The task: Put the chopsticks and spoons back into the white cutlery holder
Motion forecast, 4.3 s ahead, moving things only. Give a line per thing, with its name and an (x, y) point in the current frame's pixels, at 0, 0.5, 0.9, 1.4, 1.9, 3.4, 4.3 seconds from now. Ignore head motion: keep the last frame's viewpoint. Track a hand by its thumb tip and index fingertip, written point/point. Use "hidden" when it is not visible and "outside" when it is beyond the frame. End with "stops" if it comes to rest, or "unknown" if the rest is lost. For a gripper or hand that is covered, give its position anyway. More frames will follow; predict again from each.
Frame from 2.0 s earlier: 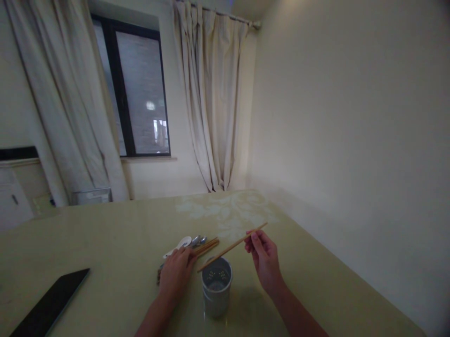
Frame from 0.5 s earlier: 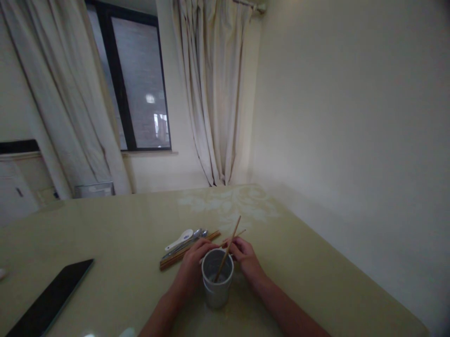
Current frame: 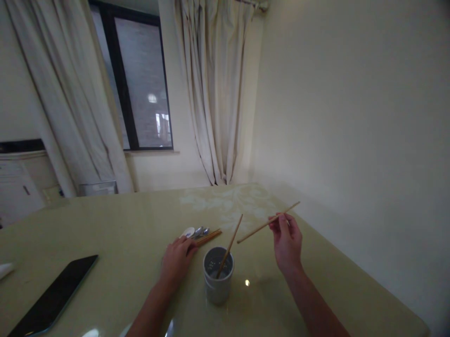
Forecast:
wooden chopstick: (269, 223) (236, 242) (234, 249) stops
wooden chopstick: hidden (209, 243) (217, 239) (255, 224) (258, 232) (239, 250) (239, 250)
wooden chopstick: hidden hidden hidden hidden hidden (236, 232) (255, 226)
left hand: (193, 247)/(196, 248) (196, 248)/(198, 251) (213, 249)/(213, 248) (195, 241)/(200, 241) (194, 246)/(196, 247) (213, 250)/(218, 244) (219, 241)/(223, 248)
right hand: (280, 215)/(277, 217) (237, 241)/(238, 246) (235, 235)/(232, 244) (263, 218)/(260, 222) (271, 220)/(266, 217) (242, 228)/(239, 231) (267, 220)/(265, 218)

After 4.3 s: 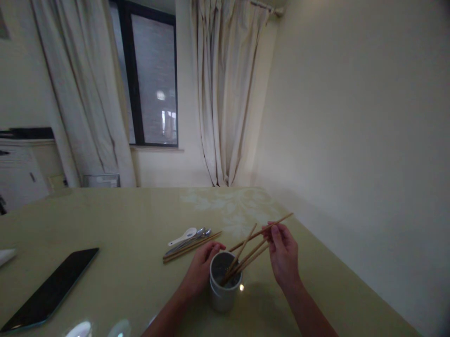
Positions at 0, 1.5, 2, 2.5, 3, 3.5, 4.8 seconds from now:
large metal spoon: (190, 240) (190, 240) (190, 240) (190, 240) (190, 240) (190, 240) (202, 233)
wooden chopstick: hidden (222, 250) (249, 227) (248, 244) hidden hidden hidden
wooden chopstick: hidden (201, 244) (201, 244) (204, 246) (221, 239) (246, 237) hidden
left hand: (222, 244)/(224, 252) (223, 255)/(223, 254) (194, 239)/(197, 235) (196, 245)/(197, 247) (213, 244)/(220, 241) (213, 241)/(218, 235) (199, 234)/(202, 239)
right hand: (273, 226)/(270, 224) (229, 246)/(226, 244) (264, 227)/(262, 223) (258, 234)/(252, 227) (243, 240)/(236, 244) (250, 230)/(246, 232) (249, 234)/(237, 245)

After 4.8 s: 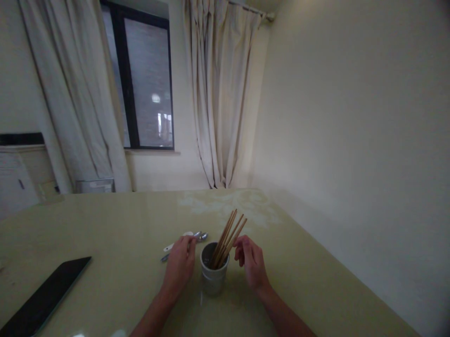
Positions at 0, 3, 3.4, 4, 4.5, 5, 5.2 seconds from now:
white cutlery holder: (214, 270) (214, 270) (224, 278) (222, 272) stops
large metal spoon: (197, 237) (220, 238) stops
slim metal spoon: (203, 237) (229, 238) (271, 229) (248, 240) (237, 245) (236, 243) (237, 242)
left hand: (195, 238)/(199, 242) (210, 245)/(214, 243) (208, 246)/(224, 250) (208, 254)/(218, 251) (188, 241)/(190, 235) (176, 244)/(178, 245) (176, 238)/(179, 239)
right hand: (245, 236)/(234, 248) (233, 235)/(232, 239) (277, 220)/(277, 224) (259, 228)/(260, 230) (242, 239)/(243, 247) (237, 241)/(239, 251) (238, 240)/(240, 252)

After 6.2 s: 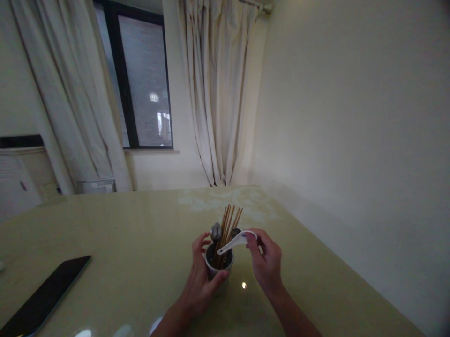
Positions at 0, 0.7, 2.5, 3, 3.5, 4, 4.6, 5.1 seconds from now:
white cutlery holder: (219, 267) (225, 260) (257, 227) (257, 227) (257, 228) (229, 243) (204, 281) (203, 287)
white ceramic spoon: (238, 241) (196, 277) stops
bunch of wooden chopsticks: (228, 232) (228, 232) (228, 232) (228, 232) (228, 232) (228, 232) (228, 232) (194, 248)
right hand: (247, 234)/(244, 235) (222, 258)/(235, 235) (196, 299)/(194, 272) (254, 225)/(259, 228) (248, 225)/(259, 220) (223, 248)/(231, 230) (205, 318)/(198, 261) (204, 319)/(196, 267)

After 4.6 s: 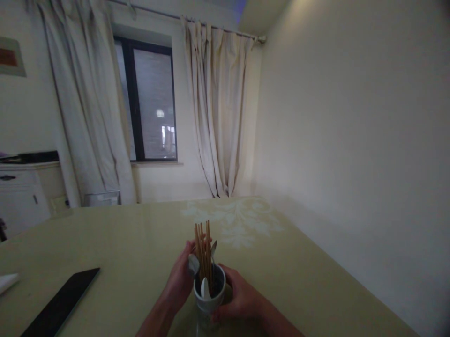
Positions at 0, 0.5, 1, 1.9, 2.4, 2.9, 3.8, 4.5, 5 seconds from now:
white cutlery holder: (210, 294) (209, 300) (210, 301) (209, 298) (208, 298) (207, 298) (211, 288) (217, 284) (218, 288)
slim metal spoon: (213, 253) (213, 253) (213, 253) (213, 253) (213, 253) (213, 253) (213, 253) (213, 253) (232, 259)
bunch of wooden chopsticks: (204, 255) (201, 257) (201, 256) (171, 248) (178, 259) (177, 268) (170, 276) stops
left hand: (191, 239)/(205, 237) (206, 245)/(209, 233) (199, 224)/(204, 233) (179, 244)/(181, 242) (167, 268)/(178, 255) (178, 269)/(181, 260) (190, 256)/(199, 256) (206, 267)/(212, 262) (206, 266)/(212, 259)
right hand: (212, 333)/(204, 274) (211, 334)/(202, 280) (210, 329)/(201, 276) (210, 331)/(203, 277) (211, 334)/(203, 277) (210, 336)/(202, 276) (208, 316)/(208, 266) (219, 293)/(213, 259) (231, 249)/(227, 255)

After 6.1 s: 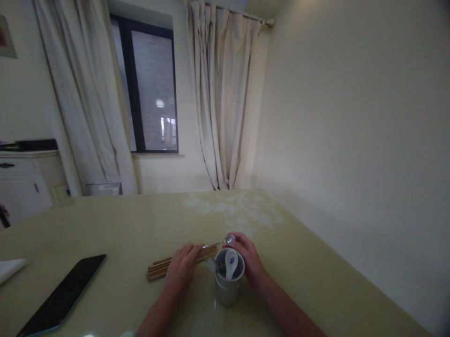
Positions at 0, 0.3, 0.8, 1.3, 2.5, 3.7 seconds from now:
large metal spoon: (214, 267) (214, 267) (213, 265) (236, 243) (185, 238) (192, 248)
slim metal spoon: (214, 244) (185, 239) (192, 243) (199, 248) stops
left hand: (191, 256)/(202, 247) (168, 248)/(175, 244) (170, 253)/(179, 246) (175, 252)/(183, 251) (171, 241)/(175, 241) (181, 252)/(185, 252)
right hand: (231, 240)/(229, 237) (232, 262)/(228, 241) (213, 329)/(202, 273) (248, 251)/(245, 224) (235, 245)/(232, 244) (231, 254)/(231, 254)

